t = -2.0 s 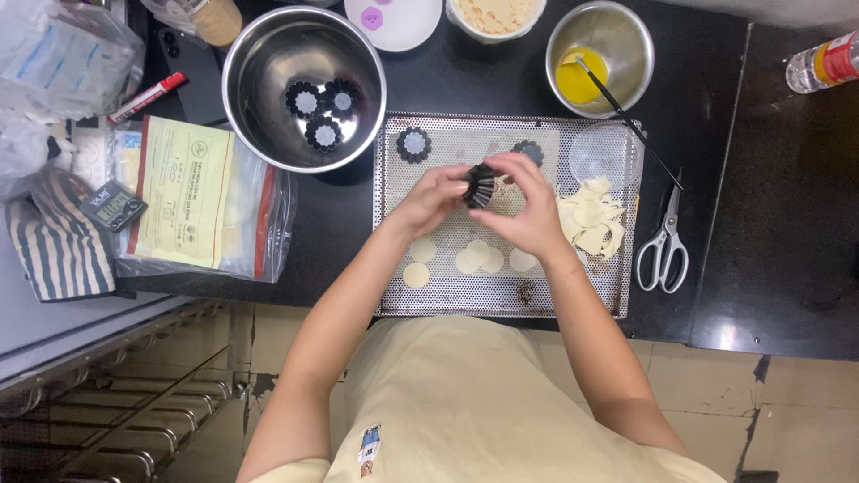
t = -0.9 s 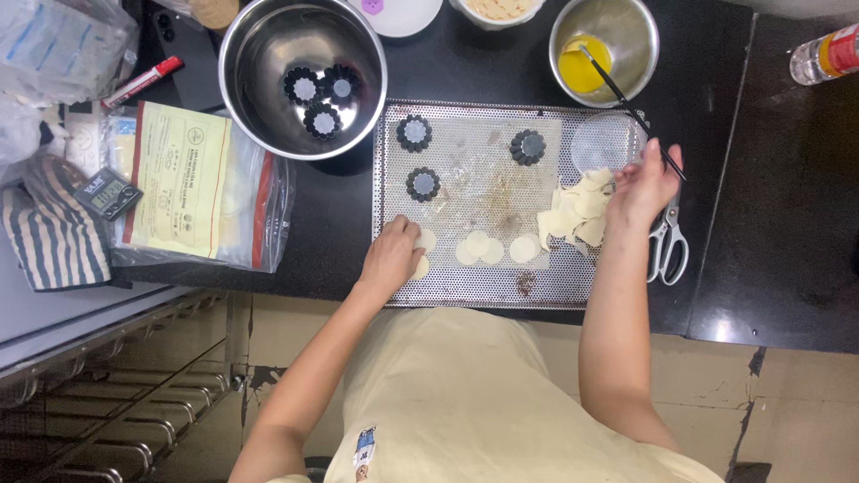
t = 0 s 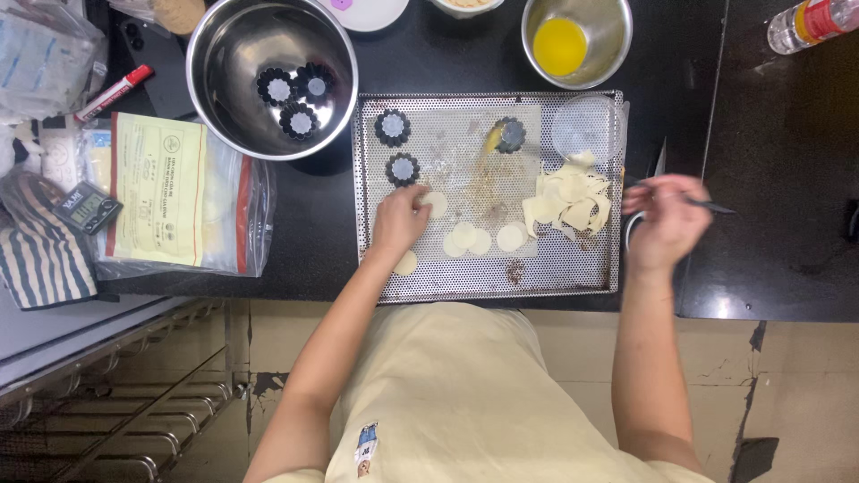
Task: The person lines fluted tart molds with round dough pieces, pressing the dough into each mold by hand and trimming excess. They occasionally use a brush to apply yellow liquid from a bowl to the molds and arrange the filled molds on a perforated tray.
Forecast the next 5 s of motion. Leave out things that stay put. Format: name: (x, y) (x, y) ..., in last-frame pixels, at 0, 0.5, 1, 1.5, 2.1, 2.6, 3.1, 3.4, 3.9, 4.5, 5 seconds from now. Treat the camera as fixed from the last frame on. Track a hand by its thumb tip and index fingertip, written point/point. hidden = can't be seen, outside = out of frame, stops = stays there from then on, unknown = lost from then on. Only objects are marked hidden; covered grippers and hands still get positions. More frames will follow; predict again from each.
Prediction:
black long-handled brush: (615, 174) (545, 212) (528, 210) (593, 190) (550, 214) (527, 217) (641, 94) (609, 91) stops
black fluted tart mold: (509, 134) (509, 134) (509, 134) (509, 134) (509, 134) (509, 134) (509, 134) (509, 134) (506, 135) (511, 141) (494, 157)
round dough piece: (432, 204) (434, 204) (432, 202) (438, 196) (438, 205) (435, 205) (439, 205) (442, 206) (441, 207) (406, 166) (406, 166)
left hand: (430, 203)/(427, 190) (422, 205)/(417, 200) (422, 204)/(418, 198) (432, 204)/(430, 198) (422, 206)/(413, 203) (421, 206)/(412, 201) (434, 206)/(428, 197) (439, 201)/(432, 190) (444, 207)/(441, 203) (409, 160)/(402, 153) (412, 171)/(395, 147)
right hand: (666, 183)/(654, 186) (579, 216)/(568, 214) (567, 212)/(555, 211) (646, 200)/(632, 197) (582, 212)/(569, 211) (560, 220)/(550, 219) (690, 112)/(679, 100) (612, 106)/(625, 95) (492, 149)/(506, 103) (498, 149)/(513, 129) (431, 182)/(444, 152)

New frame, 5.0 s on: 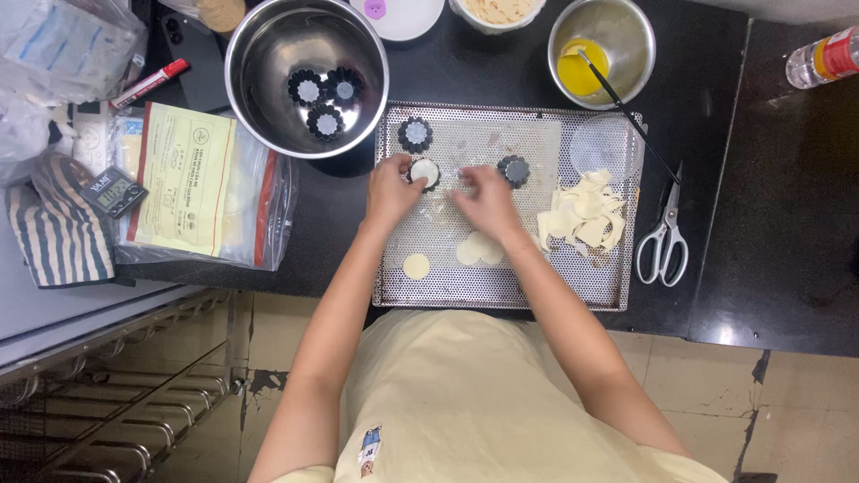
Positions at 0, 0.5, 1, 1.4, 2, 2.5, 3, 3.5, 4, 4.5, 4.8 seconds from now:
black fluted tart mold: (423, 174) (434, 194) (461, 189) (466, 198) (467, 201) (468, 205) (458, 205) (447, 204) (443, 195) (460, 191) (470, 194)
black fluted tart mold: (513, 170) (513, 170) (513, 170) (513, 170) (513, 170) (513, 170) (513, 170) (509, 172) (523, 174) (498, 197) (490, 203)
round dough piece: (424, 173) (442, 197) (464, 195) (470, 205) (469, 209) (470, 213) (459, 205) (449, 205) (440, 197) (470, 192) (478, 197)
left hand: (428, 178)/(413, 153) (451, 202)/(433, 176) (456, 197)/(454, 168) (463, 206)/(460, 174) (460, 208)/(459, 177) (465, 222)/(461, 182) (452, 203)/(453, 178) (450, 198)/(444, 179) (420, 183)/(445, 182) (441, 198)/(458, 185) (457, 208)/(474, 194)
right hand: (447, 190)/(460, 162) (437, 211)/(435, 170) (469, 201)/(470, 167) (476, 212)/(475, 173) (479, 212)/(476, 177) (477, 221)/(478, 182) (498, 189)/(496, 167) (497, 192)/(512, 147) (539, 174)/(512, 152) (487, 224)/(503, 176) (477, 228)/(494, 177)

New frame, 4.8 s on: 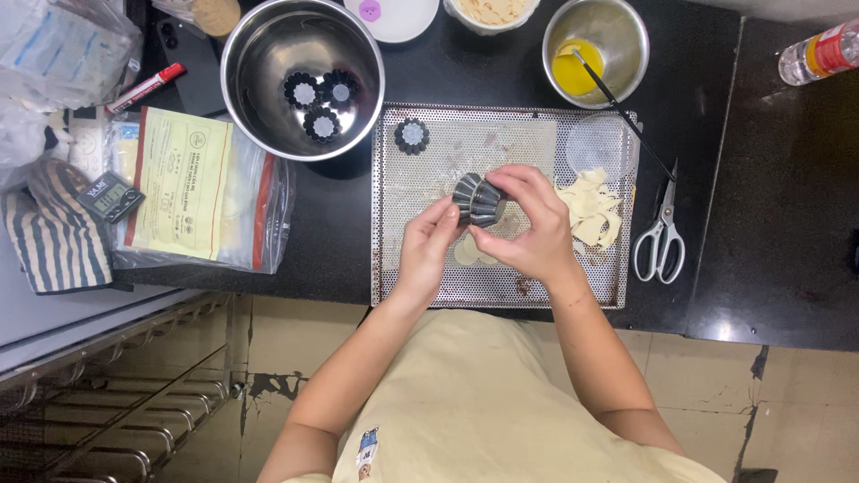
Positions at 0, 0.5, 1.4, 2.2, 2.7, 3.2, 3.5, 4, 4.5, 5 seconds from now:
black long-handled brush: (619, 110) (619, 110) (619, 110) (619, 110) (619, 110) (619, 110) (619, 110) (619, 110) (619, 110) (635, 92)
black fluted tart mold: (467, 195) (472, 201) (497, 283) (457, 241) hidden hidden hidden hidden hidden hidden
black fluted tart mold: (487, 203) (484, 208) (497, 292) (460, 242) (496, 169) (526, 147) (527, 146) (529, 155) (504, 167) (500, 166)
black fluted tart mold: (411, 136) (411, 136) (411, 136) (411, 136) (411, 136) (422, 139) (432, 161) (430, 174) (426, 189) (421, 185)
left hand: (454, 209)/(471, 195) (460, 218)/(475, 201) (477, 310)/(481, 279) (457, 267)/(451, 249) (433, 170)/(421, 138) (438, 152)/(423, 123) (413, 143)/(453, 146) (435, 168)/(440, 158) (429, 210)/(422, 179) (409, 281)/(409, 263)
right hand: (475, 228)/(491, 177) (476, 233)/(493, 184) (513, 303)/(515, 282) (461, 268)/(453, 232) (487, 186)/(499, 154) (510, 161)/(533, 121) (504, 152)/(525, 125) (554, 140)/(509, 138) (493, 170)/(522, 132) (675, 98)/(670, 89)

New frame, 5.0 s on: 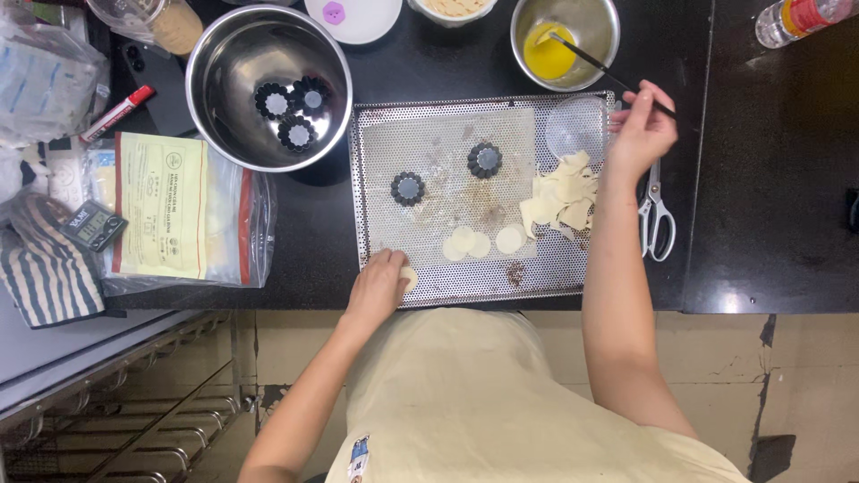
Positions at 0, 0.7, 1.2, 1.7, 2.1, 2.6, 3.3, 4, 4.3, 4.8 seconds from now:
black long-handled brush: (608, 71) (712, 152) (585, 197) (577, 208) (593, 198) (534, 213) (650, 125) (610, 79) stops
round dough piece: (463, 237) (457, 238) (451, 196) (448, 190) (450, 204) (438, 208) (440, 205) (430, 205) (408, 178) (408, 177)
left hand: (405, 281)/(403, 264) (459, 245)/(459, 233) (448, 186)/(453, 178) (439, 179)/(453, 172) (443, 208)/(455, 200) (429, 210)/(421, 205) (435, 207)/(427, 196) (436, 201)/(432, 194) (407, 174)/(402, 171) (408, 179)/(400, 169)
right hand: (652, 73)/(647, 64) (753, 167)/(742, 159) (634, 200)/(622, 197) (612, 208)/(601, 206) (634, 201)/(620, 196) (563, 213)/(554, 210) (687, 134)/(672, 129) (480, 165)/(504, 125) (473, 173)/(484, 130) (472, 174)/(486, 132)

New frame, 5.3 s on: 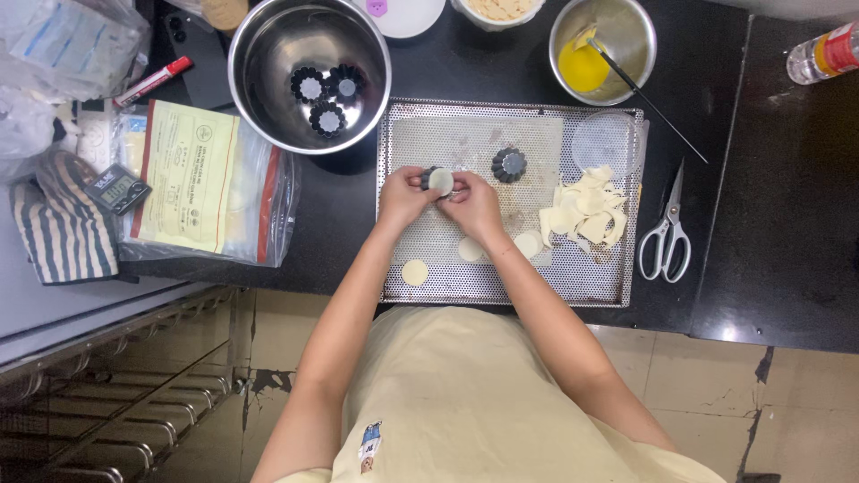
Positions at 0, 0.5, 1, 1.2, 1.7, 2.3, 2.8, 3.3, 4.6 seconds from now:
black fluted tart mold: (509, 165) (509, 165) (509, 165) (509, 165) (509, 165) (503, 166) (484, 186) (487, 191) (472, 198)
black fluted tart mold: (435, 180) (451, 185) (462, 186) (462, 186) (462, 188) (435, 186) (445, 182) (465, 186) (464, 200)
round dough piece: (440, 181) (452, 190) (464, 193) (464, 193) (463, 195) (440, 180) (457, 181) (474, 188) hidden
left hand: (447, 187)/(425, 163) (456, 184)/(454, 165) (461, 192)/(460, 170) (461, 192)/(459, 171) (460, 194)/(459, 172) (417, 176)/(430, 174) (434, 188)/(438, 181) (460, 202)/(459, 189) (476, 223)/(464, 200)
right hand: (432, 199)/(443, 169) (457, 190)/(458, 164) (470, 195)/(469, 167) (471, 196)/(470, 169) (471, 196)/(468, 170) (493, 182)/(504, 140) (472, 208)/(480, 166) (472, 215)/(486, 169) (465, 222)/(478, 181)

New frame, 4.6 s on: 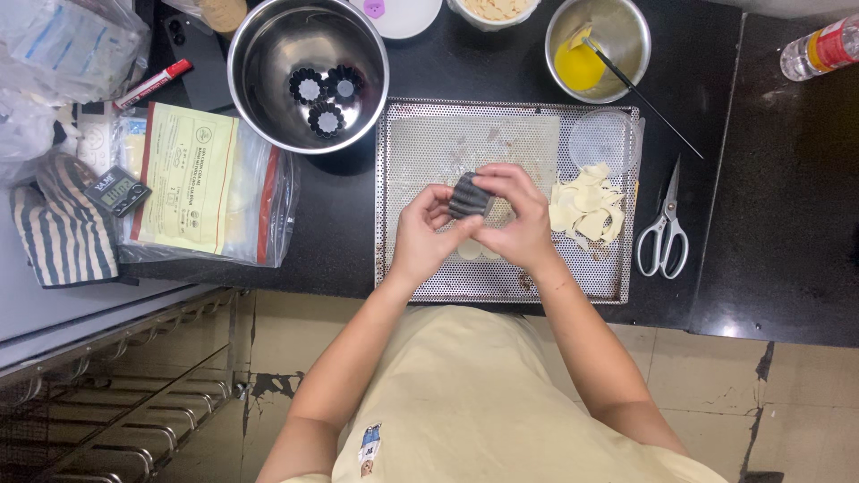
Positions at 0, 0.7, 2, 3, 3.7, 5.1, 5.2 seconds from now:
black fluted tart mold: (471, 196) (494, 276) (501, 331) (465, 229) (447, 229) (502, 213) (505, 215)
black fluted tart mold: (463, 197) (489, 272) (498, 327) (458, 227) (441, 230) (431, 221) (434, 222)
left hand: (475, 221)/(463, 199) (469, 288)/(487, 253) (474, 320)/(490, 313) (459, 247)/(452, 206) (443, 247)/(442, 219) (409, 233)/(437, 192) (416, 233)/(440, 193)
right hand: (464, 221)/(477, 180) (506, 291)/(512, 265) (507, 332)/(512, 320) (459, 255)/(460, 208) (441, 255)/(435, 211) (541, 225)/(493, 186) (543, 227)/(495, 188)

